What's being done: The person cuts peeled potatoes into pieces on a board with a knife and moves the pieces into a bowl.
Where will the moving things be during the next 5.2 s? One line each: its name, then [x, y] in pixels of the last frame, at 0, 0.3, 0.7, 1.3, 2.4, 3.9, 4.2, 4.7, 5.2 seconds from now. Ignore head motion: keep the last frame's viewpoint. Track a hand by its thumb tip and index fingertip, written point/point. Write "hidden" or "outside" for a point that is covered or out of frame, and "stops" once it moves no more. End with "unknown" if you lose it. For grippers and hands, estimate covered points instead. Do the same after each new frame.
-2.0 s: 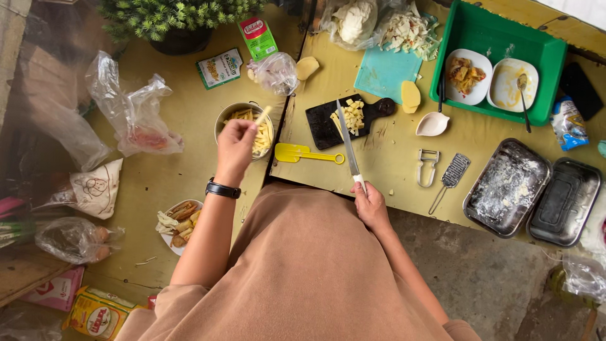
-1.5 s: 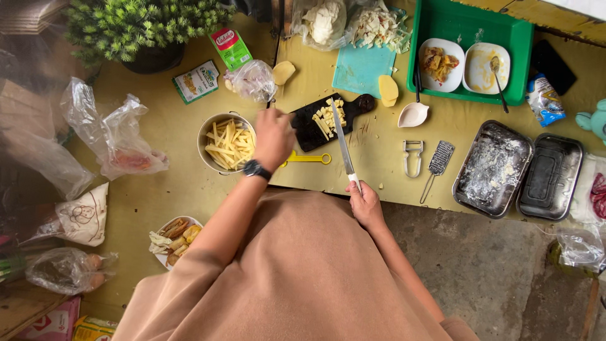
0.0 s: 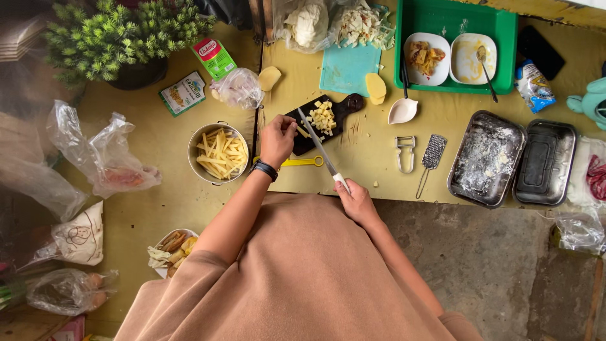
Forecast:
white-handled knife: [323, 152] [318, 155] [323, 149] [357, 141] [355, 137] [269, 99] [239, 110] [242, 116] [222, 139]
black cutting board: [319, 121] [319, 121] [319, 121] [316, 118] [320, 124] [240, 174] [230, 180] [224, 184] [222, 189]
diced potato pile: [322, 117] [322, 117] [322, 117] [322, 117] [322, 117] [244, 162] [237, 162] [240, 160] [241, 167]
potato strip: [302, 132] [287, 136] hidden hidden hidden hidden hidden hidden hidden
left hand: [295, 123]/[293, 123] [277, 129]/[275, 127] [201, 142]/[201, 140] [295, 136]/[289, 124] [299, 134]/[286, 120] [243, 219]/[204, 178] [234, 223]/[201, 183] [207, 205]/[197, 197] [200, 216]/[201, 203]
right hand: [337, 182]/[338, 189] [334, 183]/[336, 191] [336, 180]/[336, 190] [361, 172]/[353, 174] [362, 165]/[355, 172] [268, 151]/[279, 147] [242, 163]/[254, 160] [240, 166]/[250, 161] [262, 160]/[268, 160]

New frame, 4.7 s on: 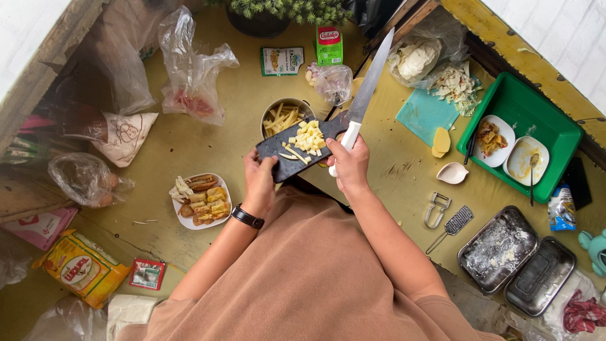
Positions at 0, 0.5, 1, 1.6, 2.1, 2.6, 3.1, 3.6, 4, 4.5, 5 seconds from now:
white-handled knife: [361, 102] [332, 110] [321, 150] [318, 143] [311, 152] [320, 146] [323, 137] [399, 144] [430, 189] [412, 193] [400, 208]
black cutting board: [298, 148] [293, 152] [287, 153] [292, 148] [293, 144] [299, 145] [301, 143] [399, 151] [462, 170] [517, 166] [517, 166]
diced potato pile: [308, 138] [300, 145] [294, 142] [298, 121] stops
left hand: [273, 157]/[265, 145] [264, 162]/[269, 152] [256, 152]/[263, 146] [257, 148]/[267, 143] [257, 147]/[267, 139] [256, 147]/[267, 137] [245, 147]/[258, 135] [319, 157]/[323, 136] [367, 158]/[368, 142] [379, 113]/[381, 98] [369, 103]/[374, 92]
right hand: [329, 141]/[340, 142] [354, 146]/[354, 150] [356, 156]/[358, 152] [350, 152]/[353, 149] [342, 159]/[345, 158] [353, 155]/[354, 152] [354, 149]/[356, 145] [406, 173]/[403, 177] [425, 218]/[424, 219] [410, 220]/[407, 221] [404, 236]/[405, 236]

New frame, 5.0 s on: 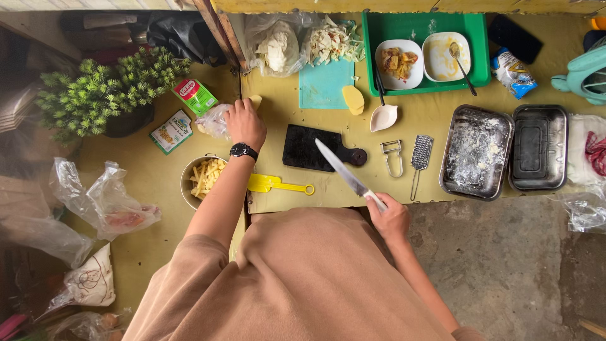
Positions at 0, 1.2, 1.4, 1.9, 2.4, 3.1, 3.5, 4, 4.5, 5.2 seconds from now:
white-handled knife: [349, 176] [359, 168] [354, 166] [333, 163] [324, 154] [325, 150] [322, 153] [319, 149] [320, 153] [318, 147]
potato slice: [254, 101] [306, 143] stops
left hand: [254, 114]/[249, 104] [304, 151]/[298, 146] [308, 156]/[299, 145] [312, 153]/[309, 131] [314, 151]/[311, 133] stops
right hand: [370, 198]/[373, 196] [371, 192]/[374, 195] [363, 193]/[364, 196] [342, 192]/[346, 190] [338, 195]/[336, 168] [339, 189]/[334, 161] [335, 189]/[331, 166] [330, 182]/[328, 157] [330, 184]/[328, 161] [327, 175]/[324, 153]

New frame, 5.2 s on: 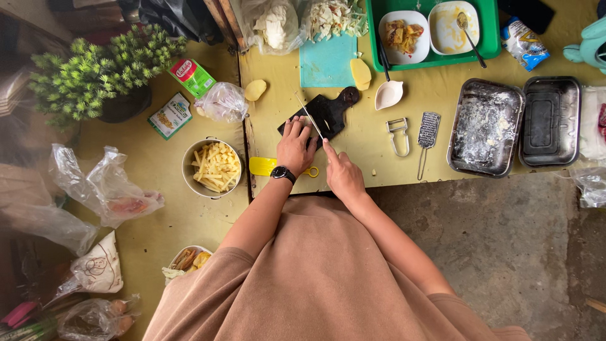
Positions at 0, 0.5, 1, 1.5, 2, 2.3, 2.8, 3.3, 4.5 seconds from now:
white-handled knife: [319, 134] [319, 135] [322, 139] [320, 136] [321, 138] [327, 146] [320, 142] stops
right hand: [330, 163]/[326, 140] [332, 167]/[328, 144] [336, 170]/[331, 148] [332, 163]/[326, 141] [334, 166]/[329, 144] [343, 180]/[339, 157] [336, 172]/[330, 150] stops

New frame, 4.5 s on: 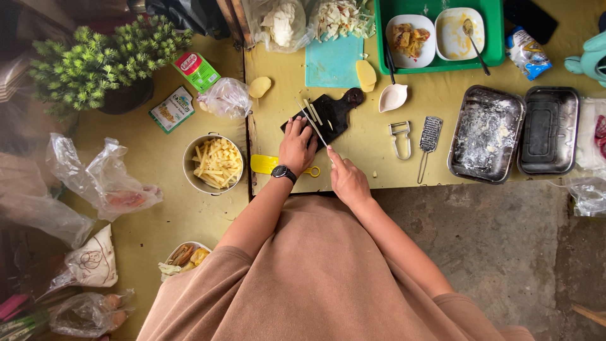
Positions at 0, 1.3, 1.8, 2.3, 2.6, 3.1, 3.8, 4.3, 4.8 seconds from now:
white-handled knife: [322, 140] [337, 140] [341, 143] [342, 142] [345, 144] [335, 145] [327, 154] [259, 156] [224, 192]
potato slice: [312, 117] [314, 120] [314, 124] [316, 127] [316, 128] [313, 126] [307, 129] [230, 144] [204, 192]
left hand: [315, 137]/[311, 128] [312, 137]/[309, 125] [305, 124]/[311, 101] [307, 124]/[317, 115] [311, 134]/[316, 123] [308, 131]/[303, 116] [305, 134]/[294, 119] [232, 146]/[217, 140] [208, 202]/[204, 195]
right hand: [335, 168]/[330, 146] [345, 173]/[347, 152] [351, 173]/[353, 154] [352, 175]/[353, 155] [356, 178]/[358, 158] [351, 174]/[348, 154] [342, 178]/[337, 159] [294, 183]/[282, 162] [264, 194]/[243, 192]

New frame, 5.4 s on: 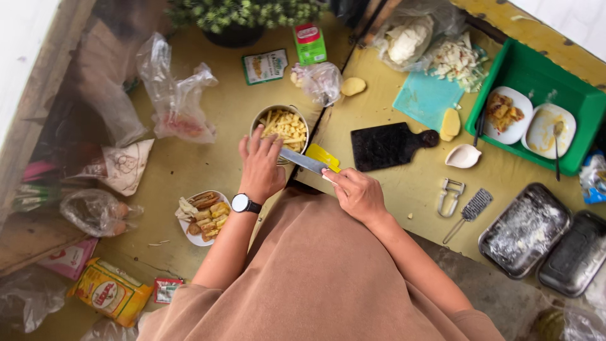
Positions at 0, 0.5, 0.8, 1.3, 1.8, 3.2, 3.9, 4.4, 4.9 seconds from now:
white-handled knife: [308, 163] [381, 170] [414, 190] [408, 181] [404, 173] [381, 155] [396, 171] [393, 159] [395, 163]
potato slice: [353, 86] [353, 86] [365, 86] [379, 139] [390, 141] stops
left hand: [274, 166]/[281, 138] [353, 112]/[357, 93] [365, 94]/[369, 86] [382, 142]/[381, 129] [390, 155]/[396, 141] [355, 161]/[358, 149] [388, 150]/[392, 143] [387, 153]/[389, 148] [388, 153]/[391, 143]
right hand: [336, 183]/[324, 172] [382, 203]/[385, 190] [404, 218]/[410, 208] [400, 213]/[405, 201] [399, 208]/[411, 187] [380, 193]/[388, 174] [393, 209]/[402, 189] [389, 192]/[395, 174] [390, 199]/[397, 181]

